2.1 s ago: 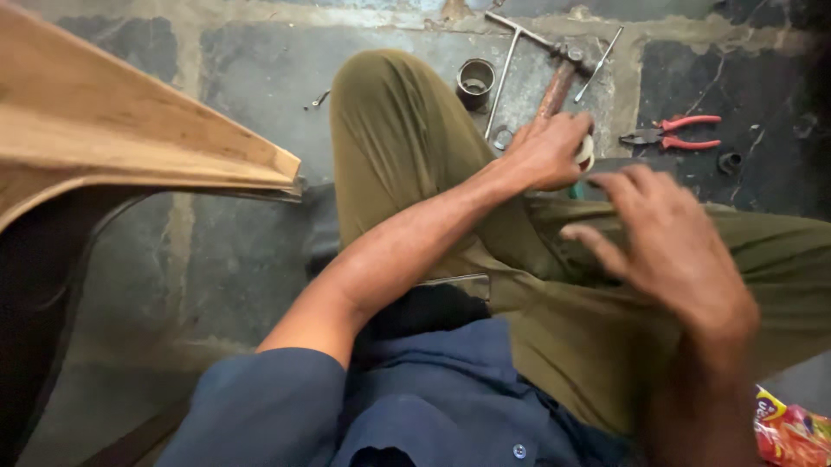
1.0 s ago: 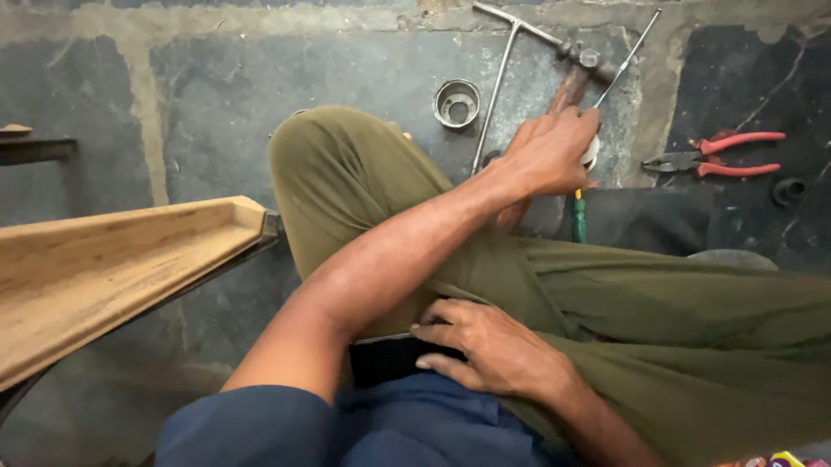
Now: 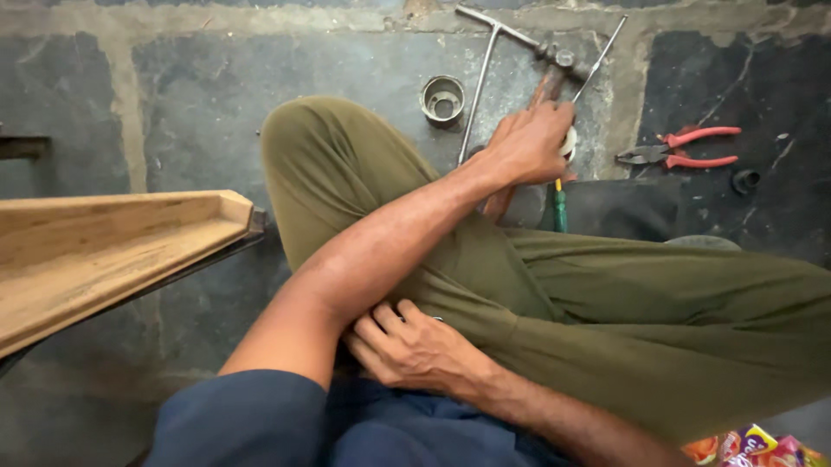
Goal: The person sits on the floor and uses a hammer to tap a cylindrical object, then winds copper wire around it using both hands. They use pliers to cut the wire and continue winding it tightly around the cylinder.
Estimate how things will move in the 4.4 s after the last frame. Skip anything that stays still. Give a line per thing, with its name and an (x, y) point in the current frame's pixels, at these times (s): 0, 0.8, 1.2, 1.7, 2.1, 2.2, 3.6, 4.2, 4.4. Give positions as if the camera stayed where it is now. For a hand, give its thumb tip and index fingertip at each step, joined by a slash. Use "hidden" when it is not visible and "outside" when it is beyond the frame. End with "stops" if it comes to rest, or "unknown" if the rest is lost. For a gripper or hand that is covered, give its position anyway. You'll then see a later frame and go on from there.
spool of copper wire: (569, 143) (566, 142) (565, 141) (575, 122) (580, 114) (576, 116) (576, 113) (624, 101) (609, 93)
black smartphone: (390, 340) (405, 324) (373, 338) (415, 314) stops
left hand: (568, 172)/(560, 128) (565, 165)/(559, 124) (567, 172)/(559, 124) (575, 134)/(559, 97) (577, 137)/(565, 84) (568, 138)/(561, 85) (561, 121)/(567, 89) (630, 122)/(657, 76) (621, 110)/(638, 79)
right hand: (368, 351)/(352, 321) (384, 358)/(360, 317) (411, 364)/(385, 306) (583, 154)/(588, 131) (603, 133)/(601, 125) (611, 124)/(606, 116) outside (647, 117)/(662, 99) (625, 110)/(641, 82)

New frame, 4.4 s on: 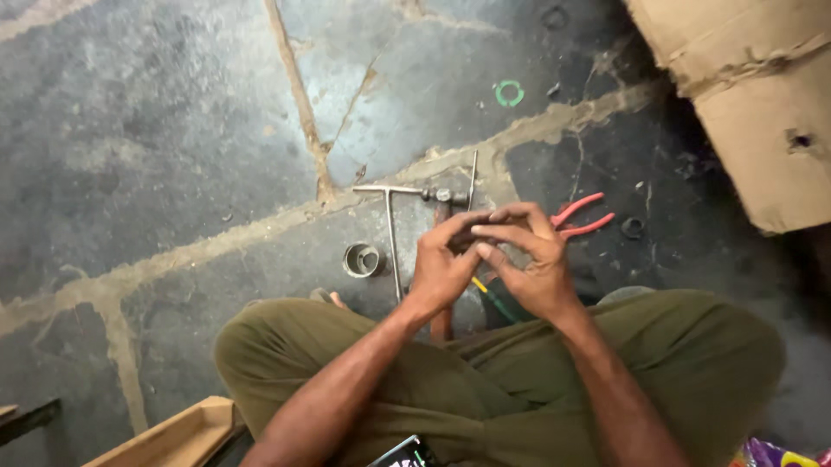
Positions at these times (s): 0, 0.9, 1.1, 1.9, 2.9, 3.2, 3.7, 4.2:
spool of copper wire: (467, 239) (453, 254) stops
left hand: (488, 241)/(490, 215) (467, 213)/(475, 209) (476, 224)/(485, 231) (462, 206)/(475, 214) (460, 208)/(485, 193) (468, 211)/(485, 206) stops
right hand: (482, 249)/(480, 230) (492, 222)/(491, 213) (496, 220)/(496, 209) (495, 222)/(491, 205) (481, 231)/(478, 210) (485, 231)/(479, 219) (470, 237)/(473, 219) (480, 232)/(474, 224)

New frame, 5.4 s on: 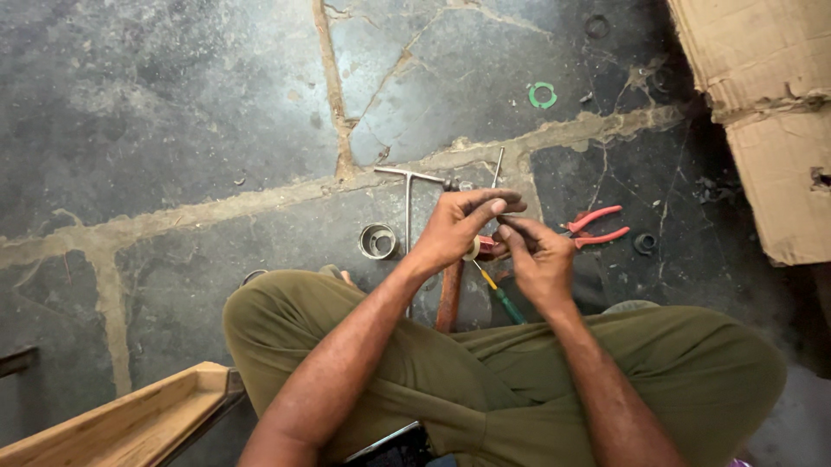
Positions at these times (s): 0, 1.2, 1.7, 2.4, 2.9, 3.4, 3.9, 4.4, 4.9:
left hand: (500, 205)/(515, 196) (495, 202)/(501, 202) (491, 201)/(492, 199) (490, 199)/(487, 192) (482, 192)/(487, 187) (475, 190)/(476, 182) (476, 195)/(481, 188) (495, 232)/(500, 224) (496, 240)/(505, 212)
right hand: (506, 230)/(502, 219) (499, 223)/(494, 211) (495, 228)/(493, 217) (495, 229)/(500, 235) (486, 236)/(490, 217) (474, 267)/(483, 229) (479, 252)/(484, 237) (529, 212)/(526, 205) (523, 217)/(523, 206)

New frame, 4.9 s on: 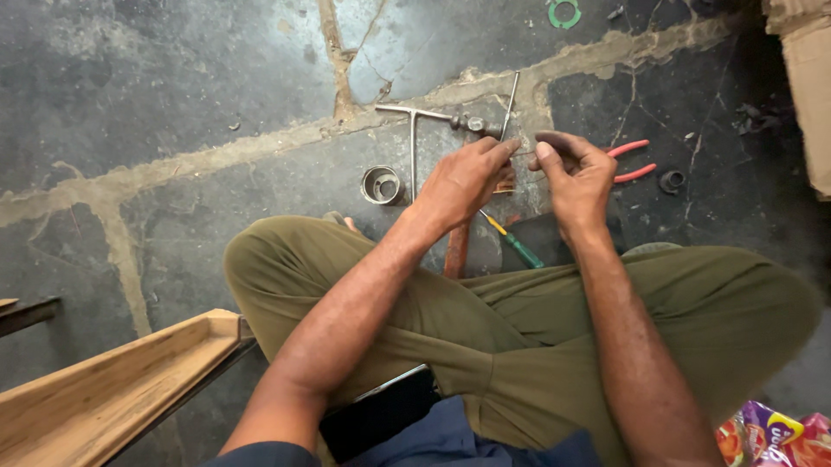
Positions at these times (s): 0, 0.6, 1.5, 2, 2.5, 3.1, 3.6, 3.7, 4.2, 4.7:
left hand: (507, 173)/(518, 142) (491, 160)/(504, 149) (510, 171)/(516, 158) (520, 189)/(528, 178) (504, 197)/(519, 189) (505, 251)/(522, 234) (528, 245)/(534, 226) (529, 239)/(539, 216) (524, 212)/(516, 220) (510, 141)/(515, 126)
right hand: (538, 146)/(538, 135) (522, 165)/(527, 150) (531, 165)/(531, 150) (554, 187)/(548, 177) (521, 204)/(529, 198) (528, 251)/(522, 236) (555, 258)/(547, 238) (565, 249)/(556, 231) (561, 214)/(543, 196) (527, 166)/(529, 155)

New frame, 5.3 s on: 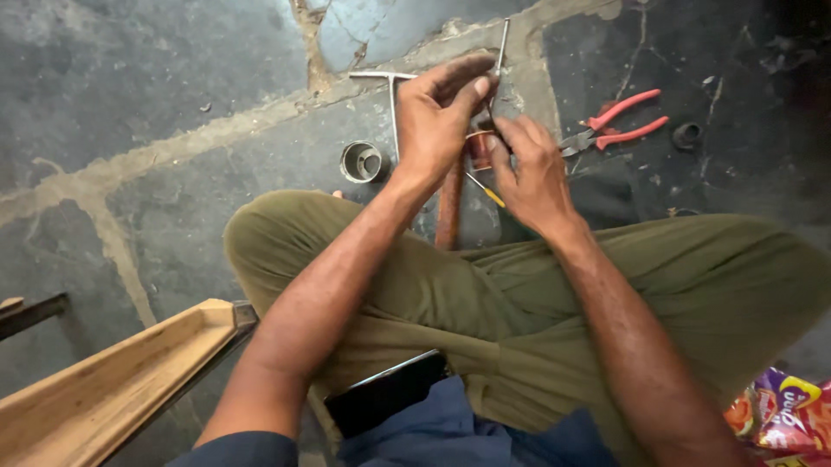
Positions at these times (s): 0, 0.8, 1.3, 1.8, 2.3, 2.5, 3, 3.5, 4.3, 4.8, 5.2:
spool of copper wire: (482, 150) (482, 150) (482, 150) (482, 150) (482, 150) (482, 150) (482, 150) (487, 180) (554, 160) (569, 128) (636, 116)
left hand: (485, 81)/(490, 55) (496, 147)/(504, 133) (525, 162)/(529, 154) (532, 169)/(530, 159) (534, 155)/(537, 146) (533, 161)/(538, 152) (522, 132)/(524, 120) (508, 114)/(509, 104) (526, 150)/(533, 156) (513, 107)/(525, 111) (543, 164)/(539, 157)
right hand: (497, 140)/(496, 120) (554, 145)/(539, 130) (551, 148)/(548, 135) (544, 154)/(544, 133) (556, 151)/(552, 136) (555, 157)/(556, 147) (517, 162)/(550, 96) (484, 200)/(497, 147) (597, 152)/(571, 140) (567, 130)/(599, 98) (623, 111)/(686, 58)

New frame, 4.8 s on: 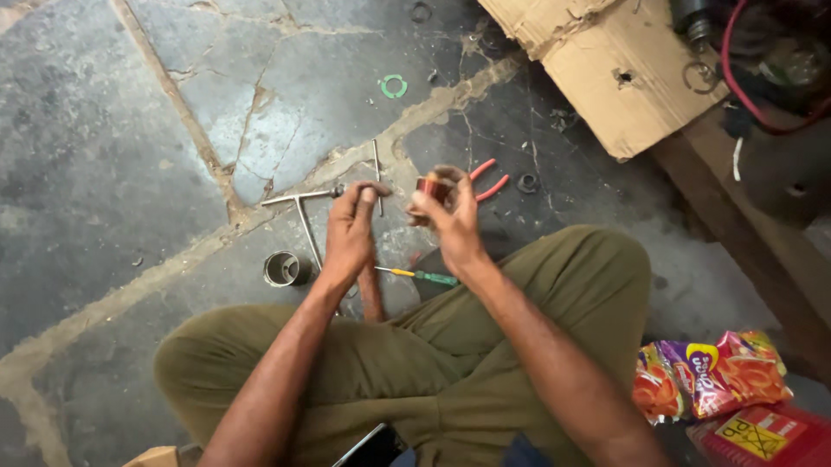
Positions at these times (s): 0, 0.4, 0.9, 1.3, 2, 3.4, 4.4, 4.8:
spool of copper wire: (430, 196) (460, 174) (419, 189) (402, 214) (467, 167) (466, 182) (427, 224) (471, 174)
left hand: (375, 191)/(386, 191) (415, 224)/(414, 221) (361, 175)/(378, 174) (272, 172)/(300, 182) (408, 212)/(408, 207) (391, 190)/(399, 203) (393, 211)/(398, 202) (417, 236)/(400, 232)
right hand: (422, 196)/(439, 170) (447, 173)/(474, 133) (417, 189)/(423, 166) (413, 202)/(395, 211) (466, 165)/(477, 153) (486, 162)/(456, 181) (443, 191)/(423, 208) (479, 158)/(476, 162)

